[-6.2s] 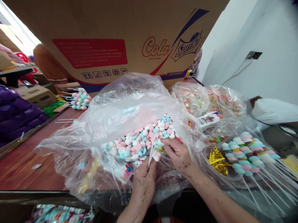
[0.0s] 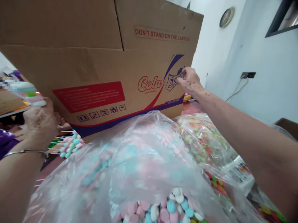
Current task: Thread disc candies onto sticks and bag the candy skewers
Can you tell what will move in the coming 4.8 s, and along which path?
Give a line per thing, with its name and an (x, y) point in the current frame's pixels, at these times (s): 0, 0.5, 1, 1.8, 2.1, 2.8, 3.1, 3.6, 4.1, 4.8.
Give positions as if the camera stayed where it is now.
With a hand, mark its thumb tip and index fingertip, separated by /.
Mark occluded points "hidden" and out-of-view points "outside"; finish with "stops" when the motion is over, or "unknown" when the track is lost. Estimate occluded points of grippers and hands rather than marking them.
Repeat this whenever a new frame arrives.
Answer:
large Cola Sprite cardboard box: (122, 71) (121, 71) (127, 78) stops
right hand: (179, 80)/(180, 72) (187, 79)/(188, 73) (205, 89)/(202, 91) outside outside outside outside outside outside outside

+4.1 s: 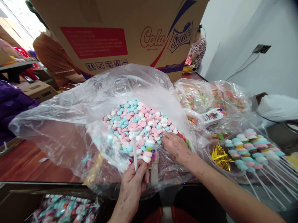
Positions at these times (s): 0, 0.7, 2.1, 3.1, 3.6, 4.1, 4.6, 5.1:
pastel candy skewer: (148, 151) (155, 153) (158, 154) (160, 155) (154, 156) (151, 154) (147, 151) (147, 151)
bunch of white sticks: (135, 155) (145, 156) (151, 157) (152, 159) (144, 159) (139, 161) (135, 158) (135, 158)
blue and white disc candy pair: (150, 143) (158, 146) (161, 148) (162, 149) (155, 151) (153, 149) (149, 145) (149, 146)
orange ring candy: hidden (166, 140) (166, 140) (165, 145) (160, 145) (155, 144) (150, 140) (151, 141)
left hand: (148, 161)/(147, 168) (152, 162)/(152, 172) (154, 163)/(152, 179) (156, 165)/(158, 175) (152, 163)/(154, 166) (149, 164)/(151, 165) (144, 163)/(146, 167) (144, 163)/(146, 165)
right hand: (167, 142)/(164, 143) (169, 140)/(164, 138) (167, 142)/(166, 141) (170, 149)/(162, 144) (165, 150)/(155, 144) (163, 133)/(158, 131) (170, 145)/(166, 144) (165, 152)/(161, 152)

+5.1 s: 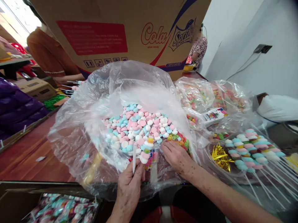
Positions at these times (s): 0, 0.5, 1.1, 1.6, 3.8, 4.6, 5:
pastel candy skewer: (147, 151) (156, 157) (156, 156) (158, 151) (251, 137) hidden hidden
bunch of white sticks: (135, 157) (146, 165) (146, 166) (150, 158) hidden (148, 156) (139, 158)
single white stick: hidden hidden hidden hidden hidden (163, 149) (152, 145)
blue and white disc candy pair: (149, 146) (159, 151) (158, 151) (159, 149) hidden hidden hidden
orange ring candy: (150, 141) (162, 147) (161, 147) (161, 145) hidden hidden hidden
left hand: (143, 163)/(145, 165) (150, 166)/(152, 176) (151, 165)/(154, 166) (155, 164)/(157, 164) unknown
right hand: (165, 152)/(160, 152) (169, 137)/(168, 136) (165, 142)/(163, 135) (166, 144)/(162, 135) (246, 142)/(246, 134) (162, 149)/(163, 156) (158, 135)/(155, 133)

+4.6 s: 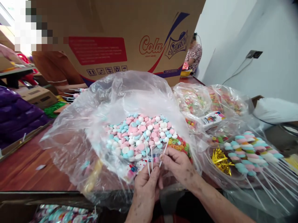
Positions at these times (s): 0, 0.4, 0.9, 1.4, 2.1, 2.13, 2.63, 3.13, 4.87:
bunch of white sticks: (149, 161) (141, 163) (140, 162) (143, 163) (151, 162) (151, 162) (152, 160) (153, 161) (147, 159)
single white stick: (164, 154) (153, 150) (152, 153) (155, 154) (163, 158) (163, 158) (163, 158) (163, 157) (158, 155)
white and pink disc candy pair: hidden hidden (170, 154) (167, 157) (172, 147) (173, 145) (172, 145) (170, 146) (156, 160)
left hand: (159, 164)/(161, 171) (150, 162)/(152, 167) (150, 163)/(150, 165) (153, 163)/(153, 167) (158, 168)/(158, 178) (157, 168)/(159, 177) (157, 168)/(158, 175) (157, 170)/(159, 174) (157, 164)/(157, 167)
right hand: (163, 153)/(164, 160) (158, 140)/(155, 138) (175, 154)/(170, 155) (170, 156)/(165, 158) (171, 148)/(169, 146) (172, 146)/(171, 144) (174, 143)/(172, 141) (171, 146)/(169, 140) (177, 149)/(173, 151)

